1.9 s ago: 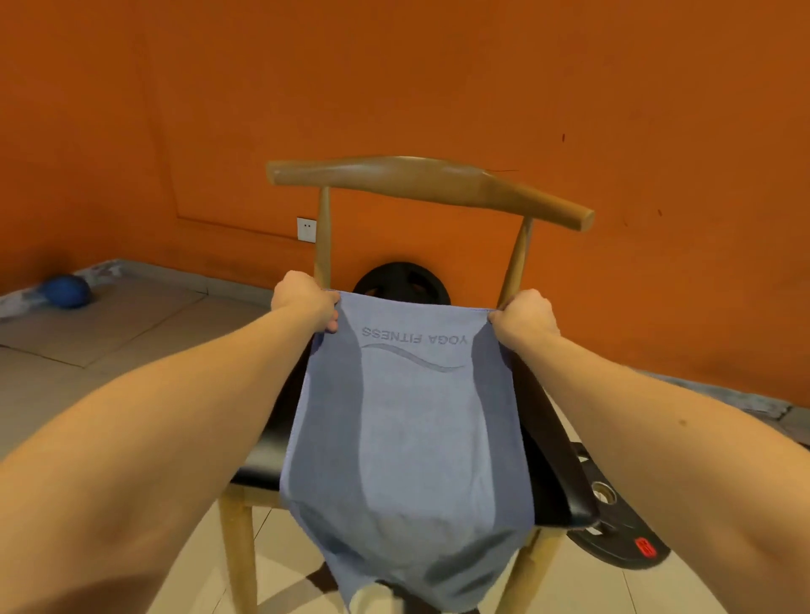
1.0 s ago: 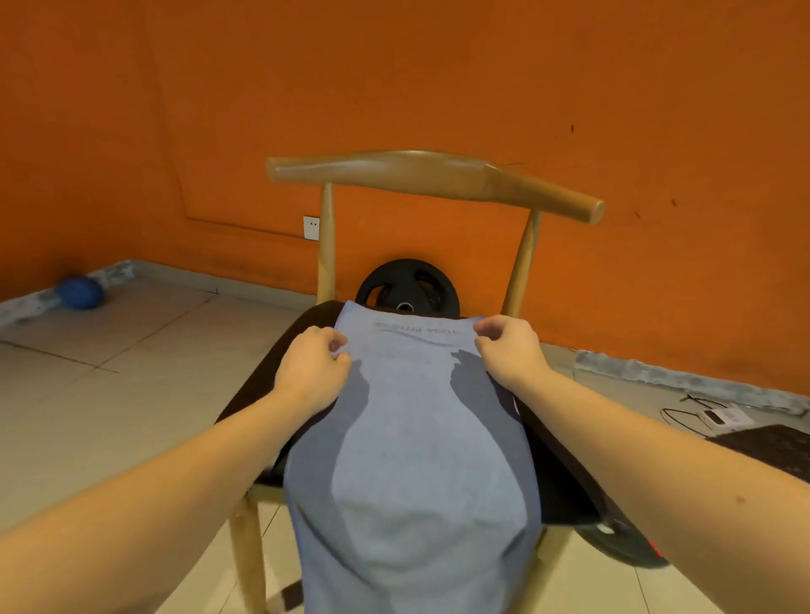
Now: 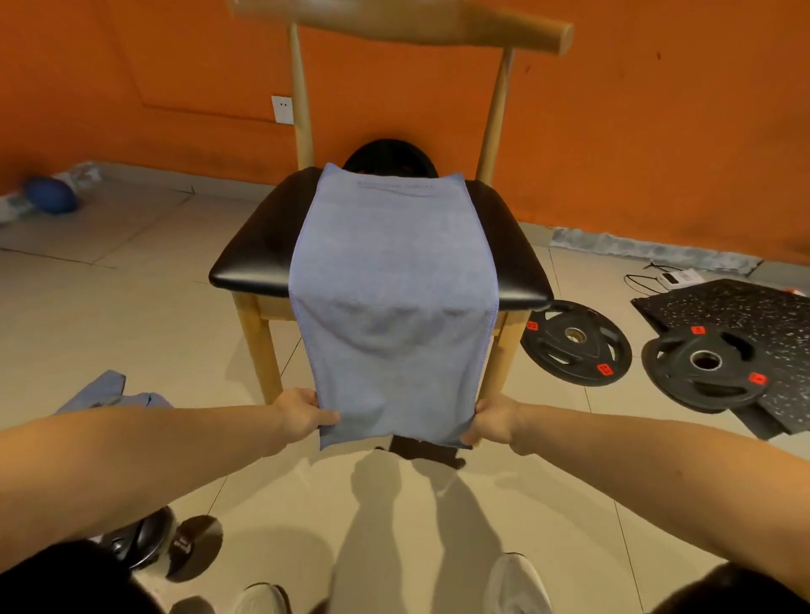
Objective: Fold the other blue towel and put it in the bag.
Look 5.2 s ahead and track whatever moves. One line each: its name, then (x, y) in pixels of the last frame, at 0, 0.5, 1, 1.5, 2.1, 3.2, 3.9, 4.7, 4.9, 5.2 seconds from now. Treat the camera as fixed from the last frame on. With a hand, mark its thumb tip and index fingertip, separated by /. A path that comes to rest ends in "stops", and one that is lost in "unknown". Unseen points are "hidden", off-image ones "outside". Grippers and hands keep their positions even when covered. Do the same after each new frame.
blue microfiber towel: (394, 304) (392, 317) (397, 287) (399, 268) (402, 225) (398, 258) (395, 121) (410, 122) (405, 155) (394, 81)
left hand: (336, 422)/(329, 423) (317, 427)/(319, 436) (290, 313)/(295, 309) (286, 243)/(293, 232) (288, 76)/(285, 96) (339, 159)/(334, 166) outside outside outside outside
right hand: (463, 445)/(465, 424) (480, 411)/(483, 418) (525, 358)/(499, 321) (536, 232)/(530, 242) (507, 109)/(512, 120) (453, 176)/(457, 173) outside outside outside outside

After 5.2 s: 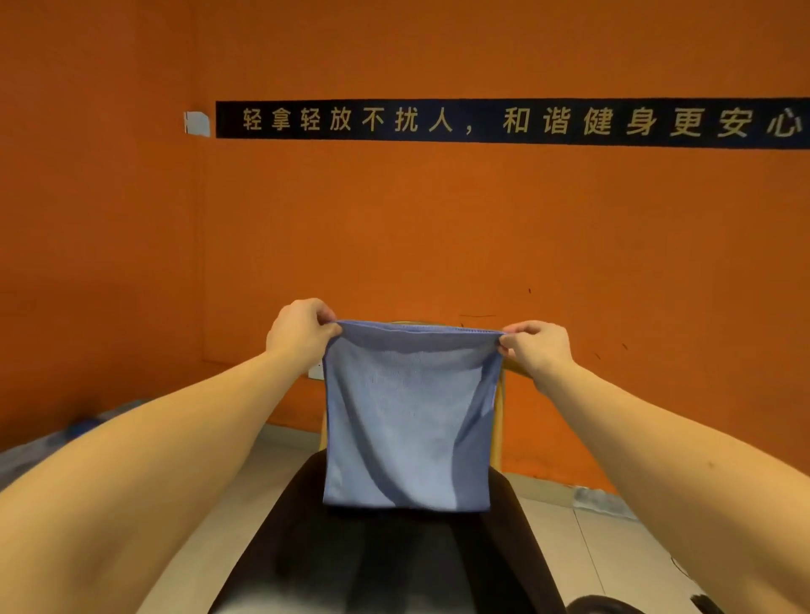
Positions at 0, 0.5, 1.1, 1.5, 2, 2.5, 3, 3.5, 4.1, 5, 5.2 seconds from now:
blue microfiber towel: (410, 418) (405, 512) (409, 582) (409, 592) (411, 577) (410, 579) (413, 599) (411, 545) (413, 537) (397, 539) (408, 538)
left hand: (337, 323)/(333, 324) (321, 533)/(323, 531) (341, 543)/(329, 551) (363, 481)/(361, 467) (367, 495)/(364, 479) outside/(357, 595) outside (340, 486)/(335, 500) (352, 485)/(342, 471) (493, 587)/(474, 533) outside/(479, 553)
right hand: (504, 345)/(501, 341) (514, 514)/(511, 519) (499, 527)/(498, 538) (461, 472)/(469, 474) (460, 481)/(461, 483) outside outside (486, 496)/(492, 507) (475, 490)/(489, 485) (465, 505)/(474, 488) (478, 506)/(478, 510)

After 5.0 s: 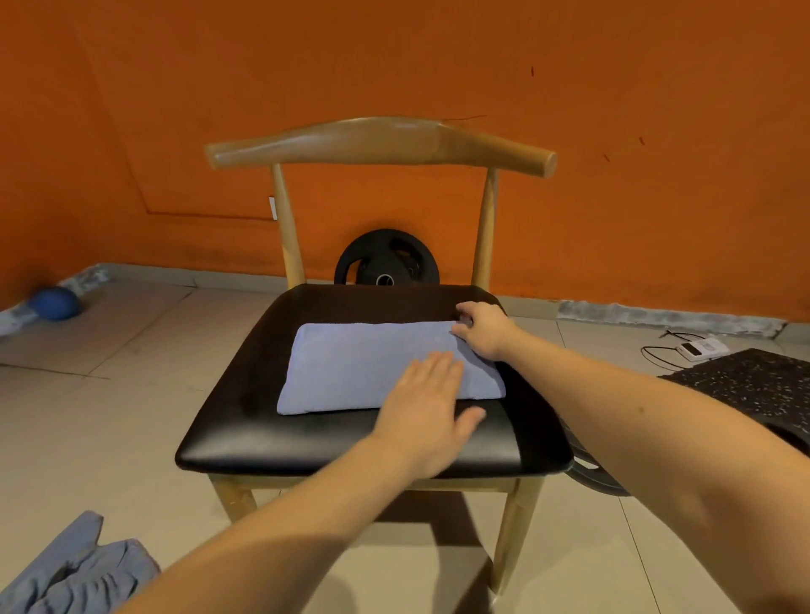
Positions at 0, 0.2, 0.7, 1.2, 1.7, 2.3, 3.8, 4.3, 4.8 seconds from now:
blue microfiber towel: (380, 365) (387, 363) (405, 390) (408, 439) (388, 437) (384, 384) (384, 388) (386, 415) (342, 501)
left hand: (479, 400)/(458, 352) (494, 423)/(465, 370) (440, 487)/(441, 450) (401, 509)/(403, 510) (358, 451)/(357, 446) (320, 344)/(319, 350) (379, 381)/(358, 356) (346, 427)/(327, 419) (315, 468)/(309, 482)
right hand: (450, 326)/(459, 309) (464, 325)/(464, 330) (500, 398)/(501, 391) (516, 473)/(509, 463) (465, 443)/(448, 430) (419, 323)/(422, 344) (399, 372)/(404, 356) (411, 410)/(444, 399) (378, 486)/(388, 473)

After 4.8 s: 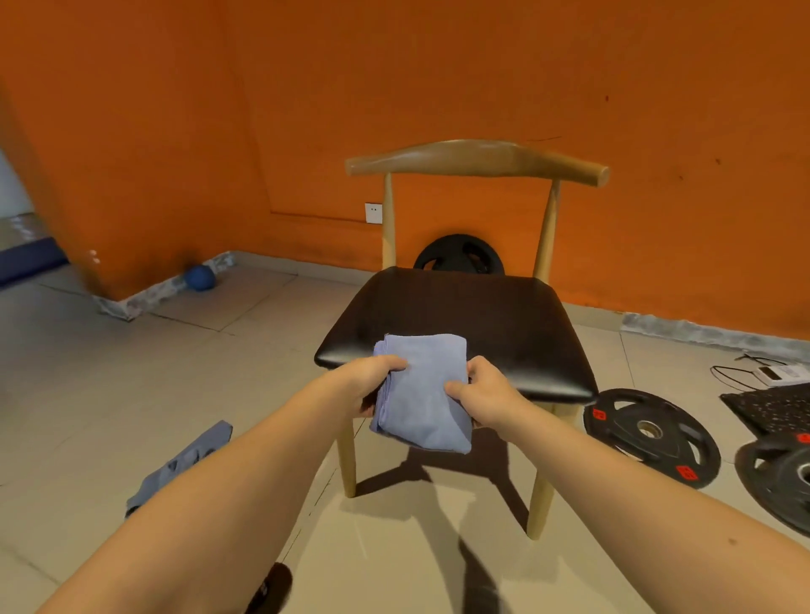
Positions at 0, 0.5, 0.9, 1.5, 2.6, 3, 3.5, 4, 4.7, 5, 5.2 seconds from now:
blue microfiber towel: (423, 390) (264, 488) outside outside outside outside outside outside outside stops
left hand: (409, 364)/(402, 378) (224, 496)/(196, 518) outside outside outside outside outside outside outside outside outside
right hand: (448, 383)/(455, 379) (284, 471)/(306, 448) outside outside outside outside outside outside outside outside outside

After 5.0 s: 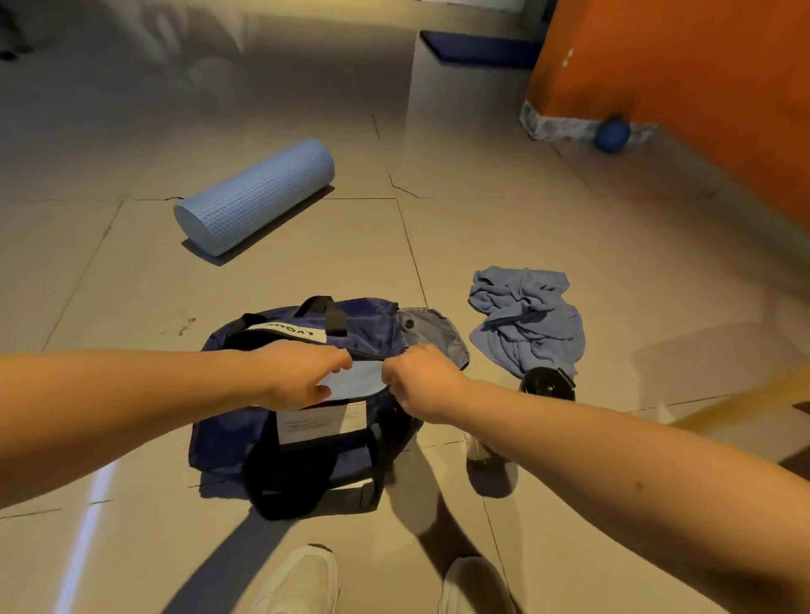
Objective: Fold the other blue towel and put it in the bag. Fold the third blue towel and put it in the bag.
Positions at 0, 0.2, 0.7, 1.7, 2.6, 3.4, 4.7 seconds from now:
blue microfiber towel: (528, 317) (528, 317) (528, 317) (535, 303) outside outside outside
left hand: (332, 390)/(350, 366) (376, 358)/(369, 358) (522, 324)/(507, 327) (528, 306)/(524, 306) outside outside outside
right hand: (402, 385)/(399, 384) (465, 374)/(454, 376) (637, 326)/(639, 332) (548, 300)/(550, 307) outside outside outside

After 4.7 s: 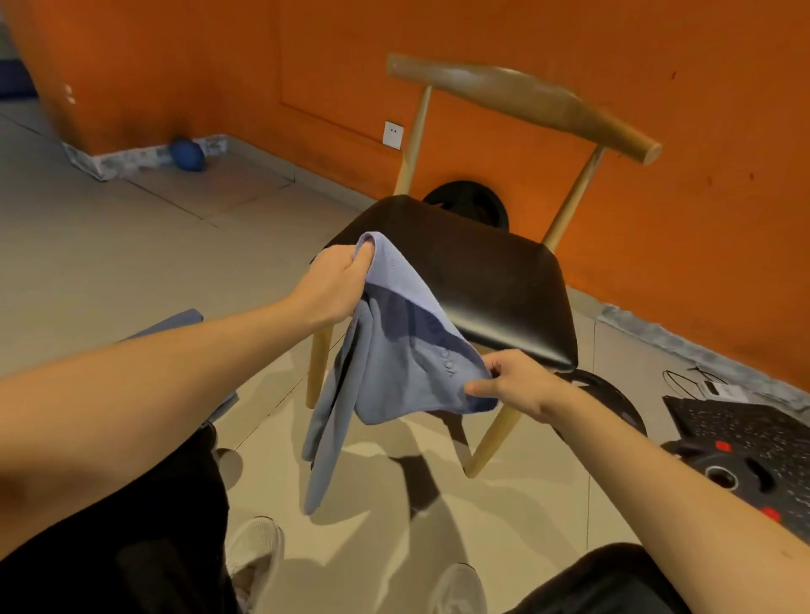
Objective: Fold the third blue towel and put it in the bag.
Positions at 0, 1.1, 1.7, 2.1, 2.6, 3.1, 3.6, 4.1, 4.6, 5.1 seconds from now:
blue microfiber towel: (392, 354) (438, 305) (446, 298) (442, 302) (442, 298) (435, 314) (428, 330) (430, 326) (427, 330) (440, 307)
left hand: (367, 239)/(375, 276) (400, 137)/(399, 160) (412, 189)/(404, 197) (416, 194)/(403, 195) (403, 231)/(400, 227) (382, 317)/(366, 316) (359, 351)/(356, 349) (353, 343)/(349, 357) (347, 337)/(332, 360) (404, 317)/(402, 311)
right hand: (462, 386)/(469, 390) (571, 189)/(569, 191) (533, 215)/(539, 226) (523, 229)/(529, 237) (523, 248)/(515, 256) (507, 366)/(509, 361) (491, 384)/(475, 365) (483, 423)/(484, 407) (502, 411)/(486, 430) (446, 341)/(447, 331)

